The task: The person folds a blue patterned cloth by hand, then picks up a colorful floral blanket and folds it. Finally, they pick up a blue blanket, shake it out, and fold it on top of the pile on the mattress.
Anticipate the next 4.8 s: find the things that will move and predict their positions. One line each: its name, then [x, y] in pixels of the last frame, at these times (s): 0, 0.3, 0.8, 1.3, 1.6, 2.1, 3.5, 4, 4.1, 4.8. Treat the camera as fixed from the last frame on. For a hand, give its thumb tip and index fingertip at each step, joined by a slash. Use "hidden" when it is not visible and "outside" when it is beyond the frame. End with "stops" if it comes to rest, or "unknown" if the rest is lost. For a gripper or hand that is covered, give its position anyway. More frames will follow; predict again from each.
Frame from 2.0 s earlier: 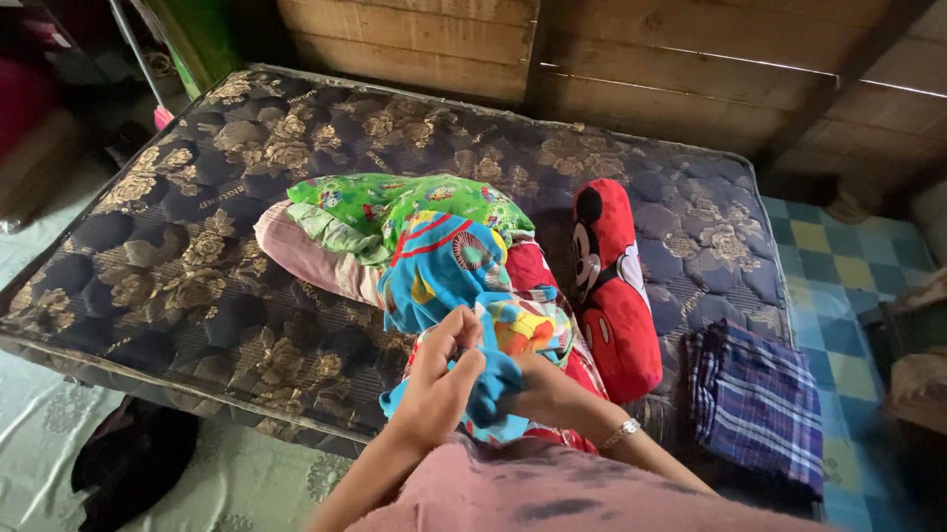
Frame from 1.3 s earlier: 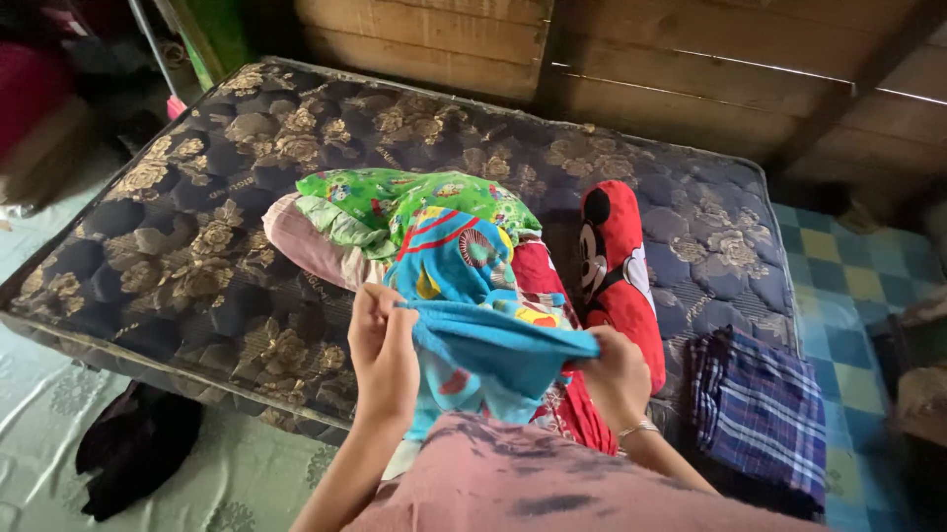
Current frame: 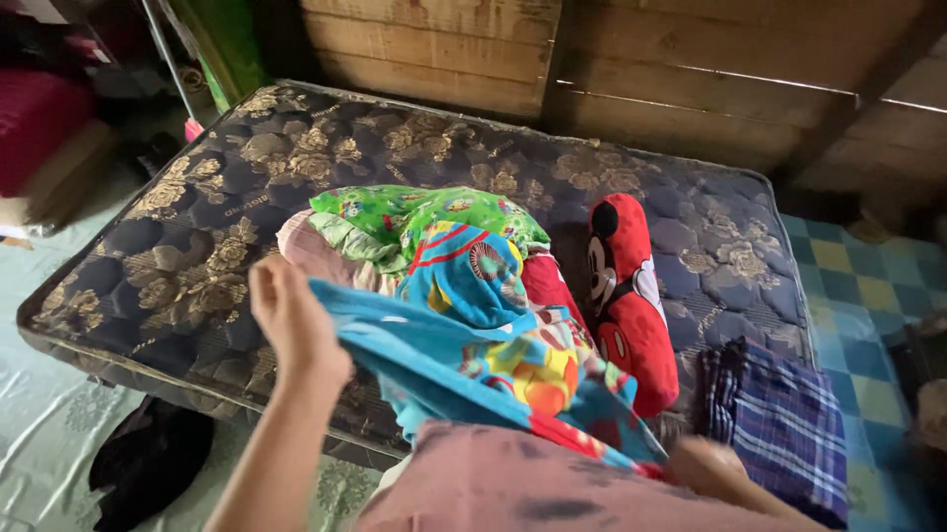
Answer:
blue floral blanket: [496, 369] [495, 374] [499, 390] [502, 406] [511, 378] [476, 388] [473, 385] stops
left hand: [281, 258]/[295, 270] [315, 273]/[312, 273] [533, 330]/[528, 352] [535, 397]/[533, 403] [499, 305]/[512, 298] [576, 318]/[588, 331] [623, 382]/[612, 390] [655, 413]/[617, 417] [653, 411]/[626, 413] [610, 351]/[606, 354]
right hand: [625, 412]/[623, 404] [620, 407]/[612, 403] [545, 350]/[526, 352] [547, 390]/[541, 400] [604, 309]/[577, 295] [560, 295]/[558, 324] [563, 300]/[536, 352] [559, 305]/[549, 360] [560, 298]/[554, 354] [561, 293]/[534, 332]

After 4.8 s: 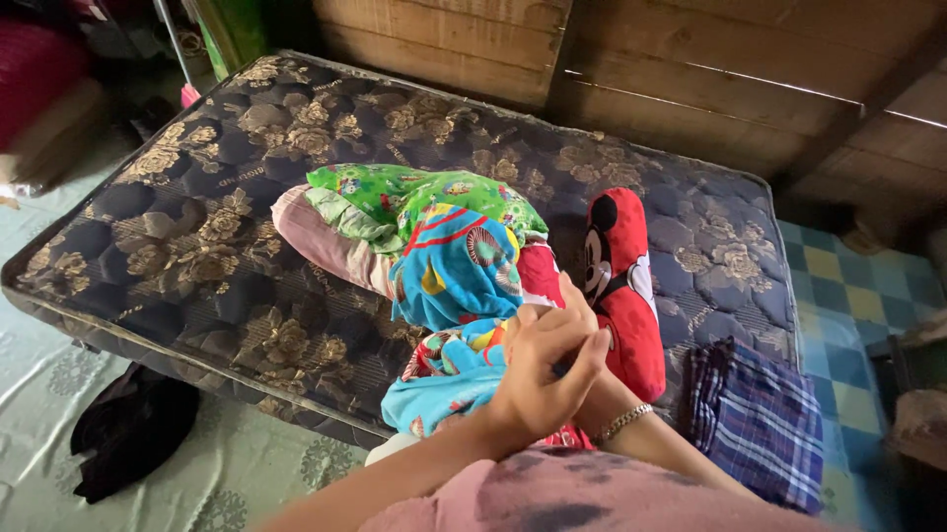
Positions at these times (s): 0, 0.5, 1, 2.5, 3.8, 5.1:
blue floral blanket: [462, 362] [462, 365] [462, 363] [477, 327] [450, 344] [466, 338]
left hand: [602, 340]/[598, 343] [561, 309]/[567, 356] [566, 302]/[588, 321] [484, 352]/[495, 339] [389, 337]/[382, 326] [507, 308]/[508, 293]
right hand: [556, 281]/[527, 318] [582, 257]/[515, 309] [578, 256]/[551, 311] [503, 316]/[497, 308] [590, 376]/[644, 350] [532, 282]/[538, 270]

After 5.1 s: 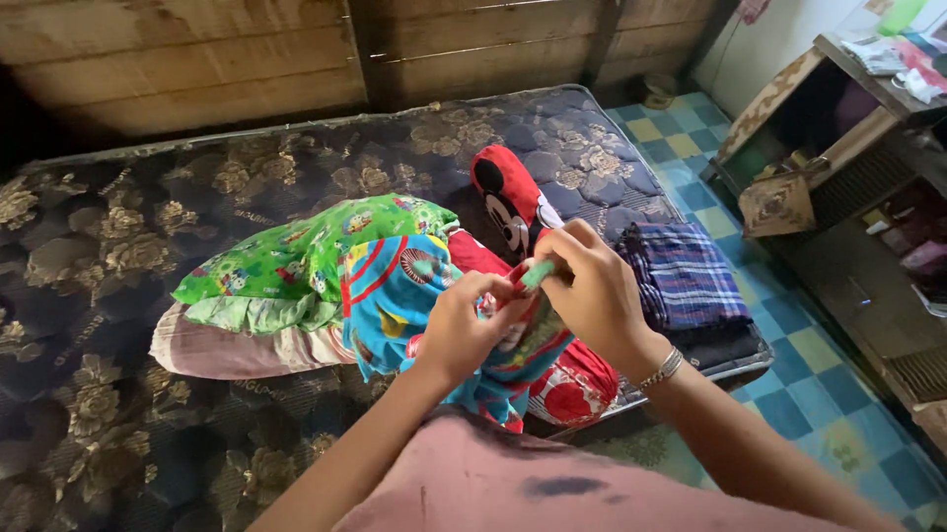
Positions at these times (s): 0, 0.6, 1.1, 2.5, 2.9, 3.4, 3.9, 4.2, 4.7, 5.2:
blue floral blanket: [511, 355] [505, 351] [487, 371] [507, 369] [526, 364] [533, 367] [526, 377] [569, 371] [610, 387] [602, 382]
left hand: [528, 306]/[514, 291] [489, 313]/[475, 300] [473, 333]/[465, 316] [484, 335]/[485, 319] [300, 345]/[296, 333] [365, 457]/[336, 431] [364, 492]/[346, 496] [498, 303]/[492, 308] [510, 265]/[530, 261] [557, 270]/[559, 259]
right hand: [543, 270]/[544, 257] [549, 289]/[541, 268] [490, 314]/[488, 306] [541, 317]/[526, 300] [802, 248]/[784, 236] [710, 210]/[698, 209] [625, 250]/[611, 248] [557, 401]/[512, 351] [583, 362]/[570, 318] [575, 324]/[570, 317]

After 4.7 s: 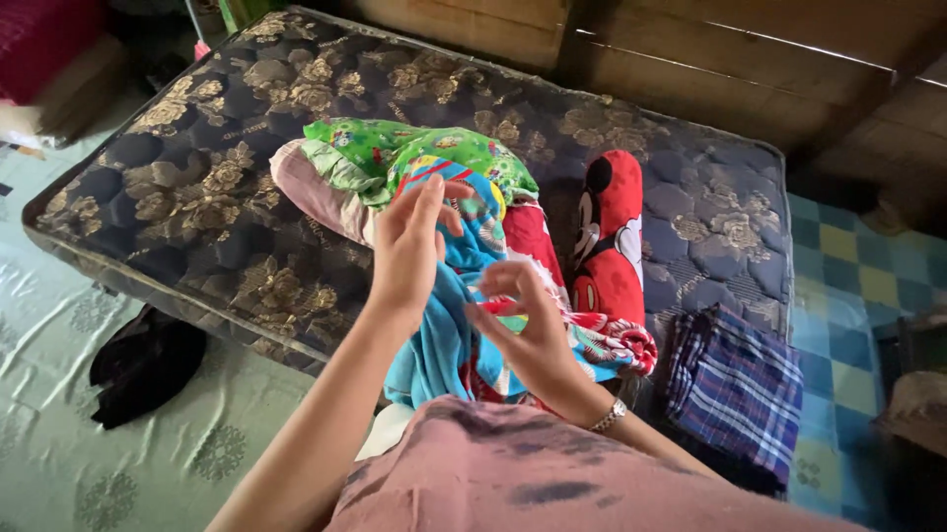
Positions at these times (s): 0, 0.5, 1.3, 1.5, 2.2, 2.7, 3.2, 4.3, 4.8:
blue floral blanket: [462, 340] [460, 333] [376, 292] [366, 292] [361, 301] [388, 303] [411, 302] [383, 303] [484, 275]
left hand: [432, 181]/[467, 200] [466, 208]/[493, 214] [400, 238]/[408, 223] [390, 238]/[400, 227] [380, 278]/[387, 256] [399, 326]/[401, 312] [402, 319]/[398, 307] [353, 277]/[358, 248] [429, 315]/[433, 264]
right hand: [467, 315]/[483, 277] [475, 277]/[479, 272] [410, 233]/[414, 212] [405, 233]/[407, 221] [408, 230]/[409, 224] [425, 220]/[420, 214] [456, 203]/[449, 197] [400, 299]/[427, 272] [501, 225]/[511, 200]

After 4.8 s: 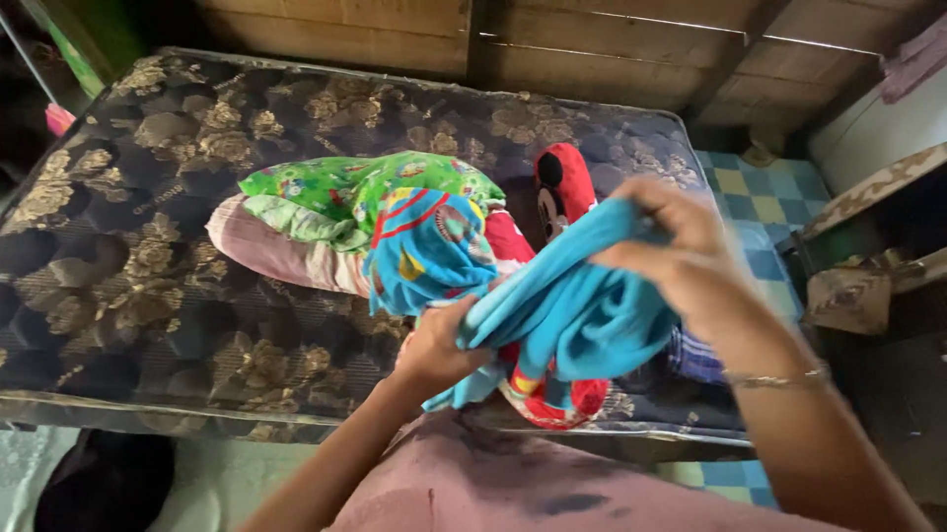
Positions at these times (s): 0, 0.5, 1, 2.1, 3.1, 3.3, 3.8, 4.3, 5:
blue floral blanket: [562, 303] [594, 291] [526, 316] [545, 313] [540, 346] [538, 333] [546, 332] [538, 336] [534, 338]
left hand: [491, 352]/[481, 300] [476, 329]/[463, 302] [522, 269]/[523, 257] [518, 291]/[522, 234] [523, 307]/[552, 266] [507, 303]/[528, 267] [529, 323]/[522, 293] [521, 326]/[512, 302] [518, 329]/[511, 302]
right hand: [599, 255]/[604, 228] [699, 227]/[708, 204] [518, 324]/[531, 300] [574, 269]/[574, 259] [533, 327]/[530, 257] [546, 305]/[543, 277] [560, 295]/[558, 268] [549, 299]/[548, 275] [543, 303]/[545, 279]

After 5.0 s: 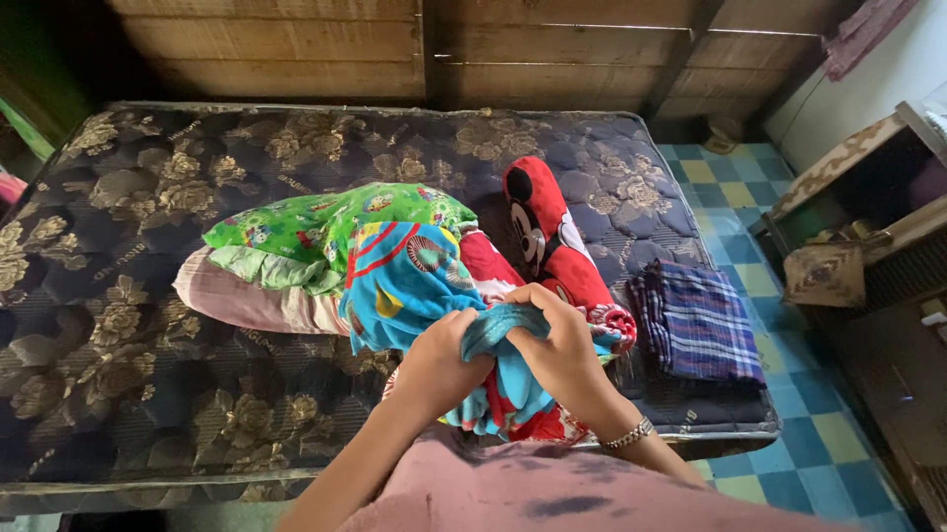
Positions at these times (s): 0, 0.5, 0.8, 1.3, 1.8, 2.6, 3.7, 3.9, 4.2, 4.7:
blue floral blanket: [506, 366] [507, 367] [507, 366] [507, 366] [507, 366] [507, 342] [534, 341] [534, 333] [529, 325] [510, 328]
left hand: [490, 358]/[480, 331] [489, 360]/[479, 330] [488, 358]/[479, 329] [486, 357]/[479, 328] [487, 356]/[477, 326] [478, 316]/[463, 281] [519, 340]/[504, 323] [518, 343]/[498, 321] [510, 343]/[481, 316] [427, 296]/[424, 274]
right hand: [510, 330]/[508, 305] [510, 329]/[508, 304] [511, 330]/[508, 306] [510, 328]/[507, 305] [511, 328]/[508, 305] [527, 305]/[514, 281] [537, 269]/[521, 281] [544, 260]/[527, 272] [554, 258]/[533, 266] [583, 268]/[559, 284]

